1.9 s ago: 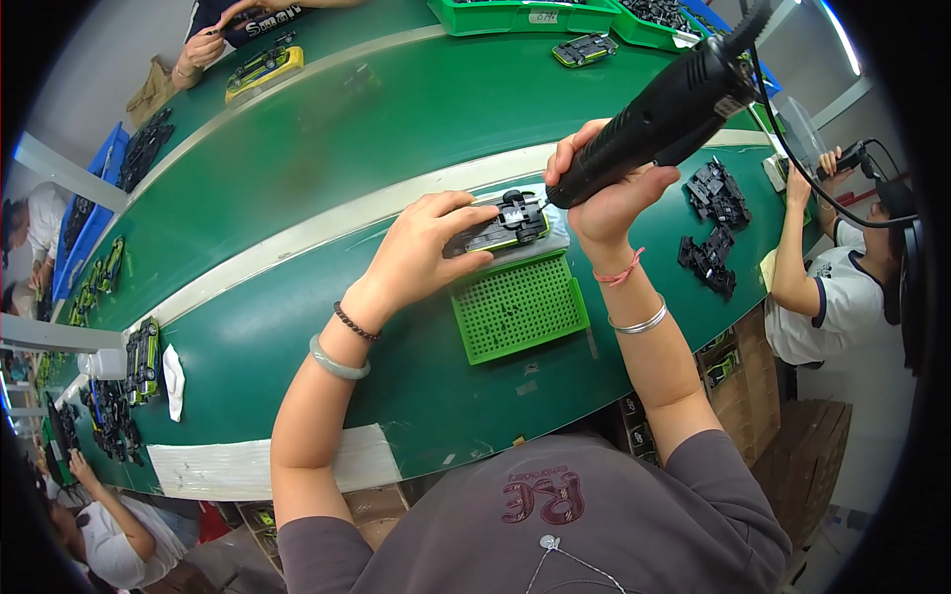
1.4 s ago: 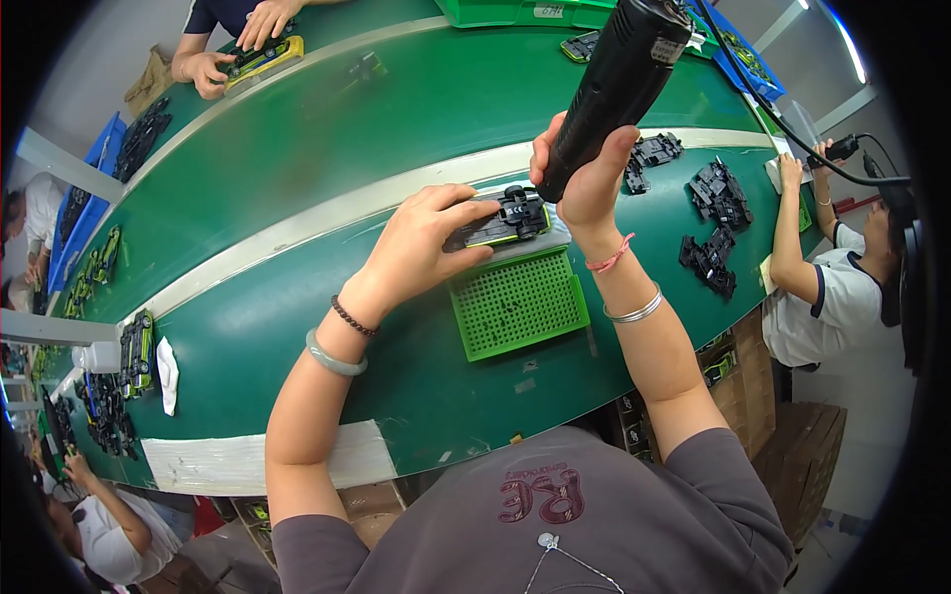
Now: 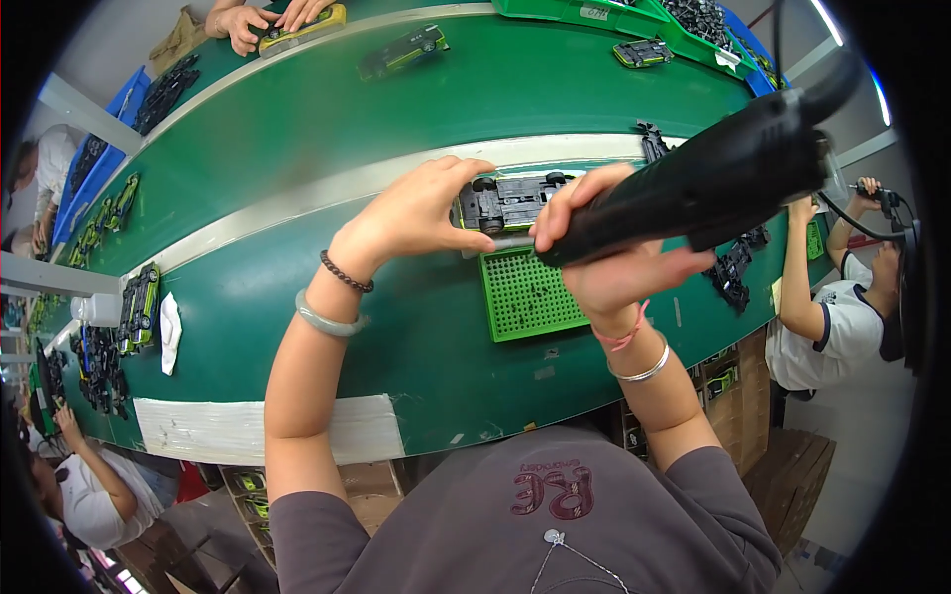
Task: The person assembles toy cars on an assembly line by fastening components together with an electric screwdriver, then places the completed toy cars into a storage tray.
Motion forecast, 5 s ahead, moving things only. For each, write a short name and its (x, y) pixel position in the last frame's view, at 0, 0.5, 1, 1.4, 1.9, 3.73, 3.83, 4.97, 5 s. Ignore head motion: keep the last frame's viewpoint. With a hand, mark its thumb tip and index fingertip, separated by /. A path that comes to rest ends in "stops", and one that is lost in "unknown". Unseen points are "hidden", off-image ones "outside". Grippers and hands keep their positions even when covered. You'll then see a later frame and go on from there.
black electric screwdriver: (684, 186) (573, 77) (508, 76) (500, 77) (719, 226) (692, 189) (690, 182) (685, 212) (686, 210)
lime green and black toy car: (517, 203) (498, 211) (515, 209) (518, 203) (269, 145) (248, 496) (296, 529) hidden hidden
lime green and black toy car: (404, 52) (404, 52) (404, 52) (404, 52) (404, 52) (404, 52) (404, 52) (464, 40) (459, 43)
left hand: (489, 241)/(491, 164) (481, 249)/(486, 182) (477, 247)/(482, 186) (474, 244)/(479, 185) (284, 147)/(279, 113) (253, 507)/(230, 499) (296, 532)/(279, 532) (459, 81)/(450, 51) (458, 64)/(449, 36)
right hand: (729, 271)/(579, 195) (622, 159)/(481, 133) (548, 130)/(455, 141) (538, 118)/(458, 142) (734, 283)/(663, 220) (715, 223)/(650, 181) (717, 217)/(652, 176) (699, 264)/(634, 217) (695, 265)/(630, 219)

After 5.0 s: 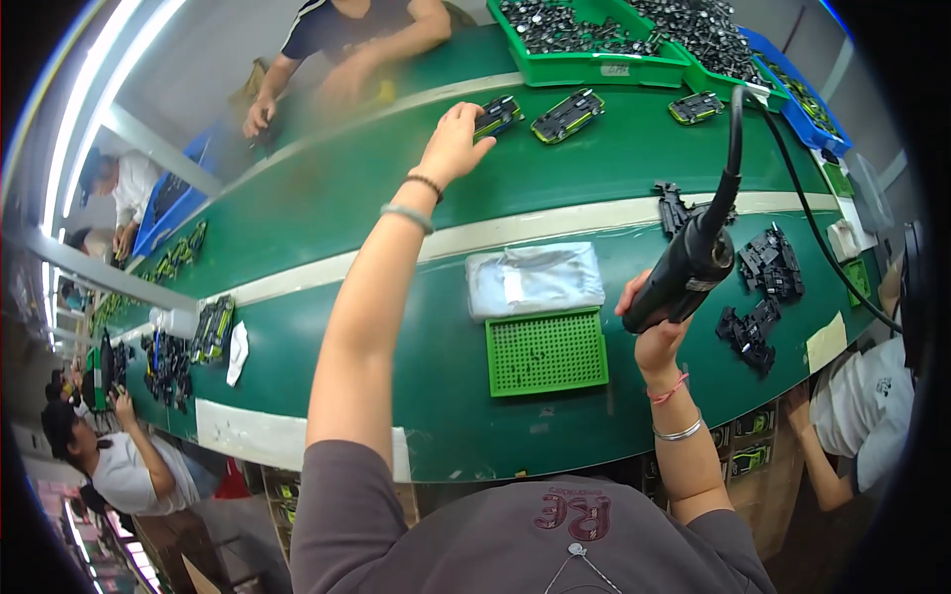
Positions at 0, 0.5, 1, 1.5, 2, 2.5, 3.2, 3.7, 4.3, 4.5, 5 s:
black electric screwdriver: (681, 275) (690, 267) (704, 279) (607, 249) (590, 247) (634, 243) (668, 191) (643, 170) (646, 250) (608, 252) (577, 251)
lime green and black toy car: (487, 120) (507, 152) (540, 272) (515, 282) (512, 280) (524, 273) (540, 276) (540, 275) (530, 274) (524, 273) (516, 280)
left hand: (491, 139)/(481, 112) (501, 180)/(492, 150) (522, 298)/(534, 260) stops
right hand: (677, 331)/(633, 285) (691, 320)/(639, 293) (709, 340)/(649, 280) (630, 325)/(534, 270) (599, 322)/(527, 275) (667, 331)/(550, 260) (692, 259)/(607, 208) (664, 217)/(590, 206) (683, 324)/(567, 264) (631, 322)/(537, 277) (587, 321)/(521, 281)

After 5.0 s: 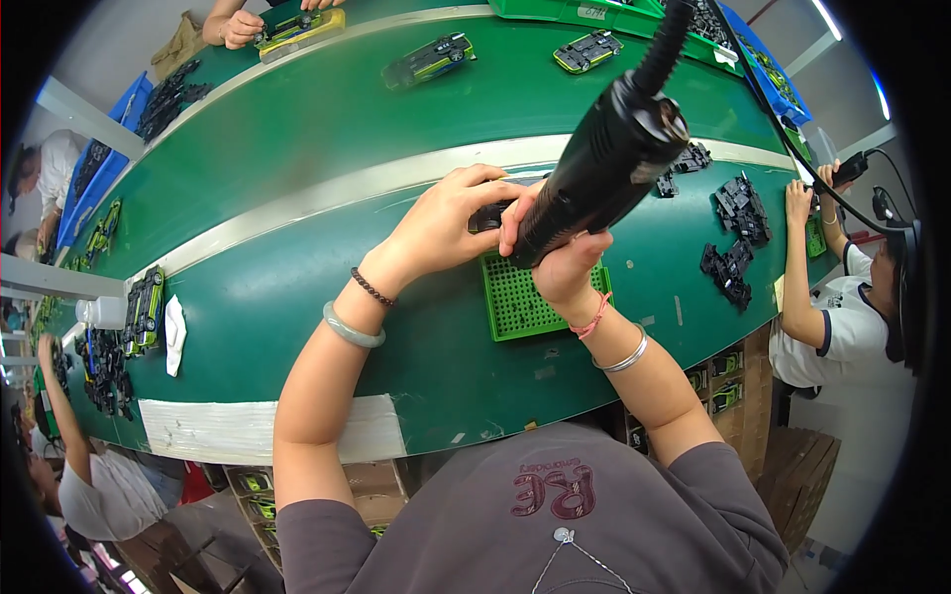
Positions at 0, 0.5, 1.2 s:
black electric screwdriver: (597, 172) (601, 88) (486, 78)
left hand: (504, 238)/(524, 192) (475, 240)/(473, 179) (477, 245)/(479, 183)
right hand: (625, 247)/(518, 209) (659, 176)/(501, 125) (514, 120)/(450, 151)

